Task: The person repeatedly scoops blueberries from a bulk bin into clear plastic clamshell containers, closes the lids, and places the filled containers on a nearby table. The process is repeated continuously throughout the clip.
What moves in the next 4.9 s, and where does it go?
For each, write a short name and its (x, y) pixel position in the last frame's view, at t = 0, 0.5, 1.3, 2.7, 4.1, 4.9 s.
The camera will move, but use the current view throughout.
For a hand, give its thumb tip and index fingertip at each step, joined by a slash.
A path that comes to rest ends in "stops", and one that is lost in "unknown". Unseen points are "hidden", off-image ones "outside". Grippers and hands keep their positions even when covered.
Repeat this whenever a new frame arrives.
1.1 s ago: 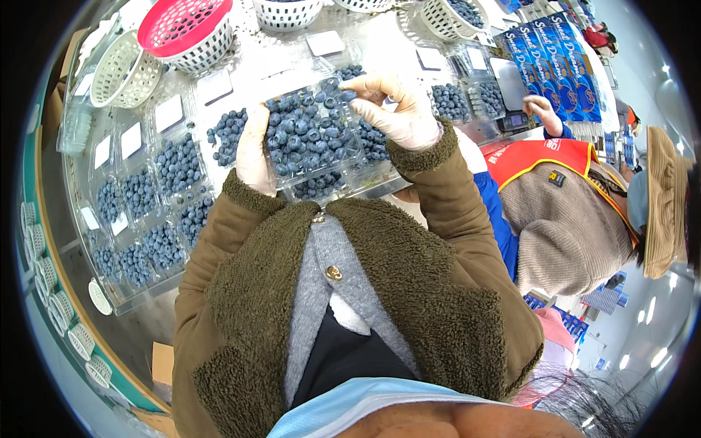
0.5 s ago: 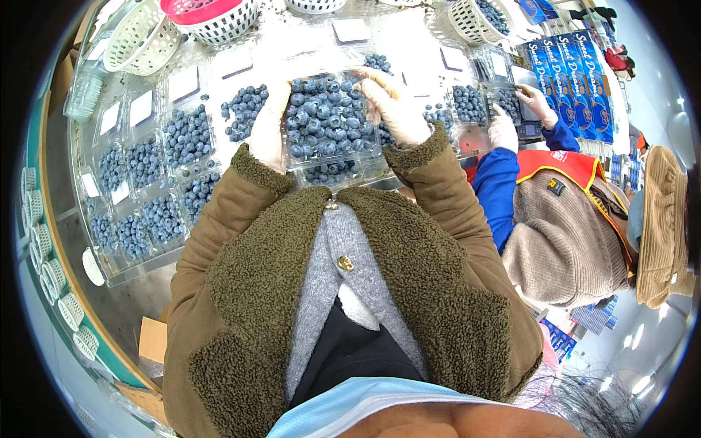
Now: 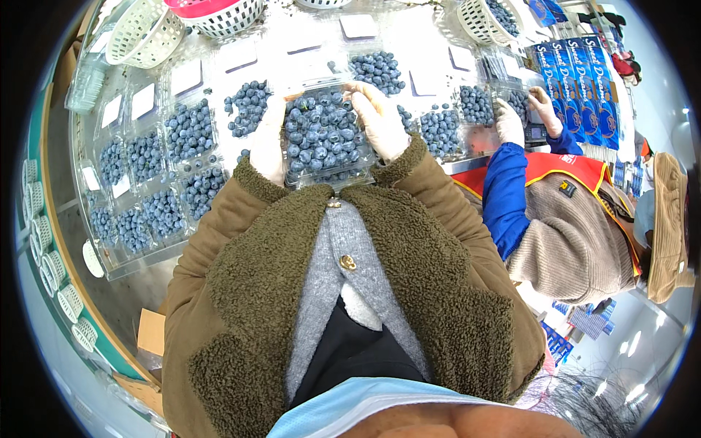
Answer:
clear plastic clamshell of blueberries: (324, 134) (329, 136) (323, 122) (323, 107) stops
left hand: (280, 98)/(306, 95) (282, 97)/(312, 88) (285, 85)/(308, 76) (269, 75)/(306, 67) (265, 76)/(299, 65) (274, 76)/(303, 68)
right hand: (353, 96)/(343, 85) (329, 109)/(324, 83) (307, 94)/(298, 80) (358, 67)/(354, 46) (377, 93)/(372, 63) (373, 91)/(377, 72)

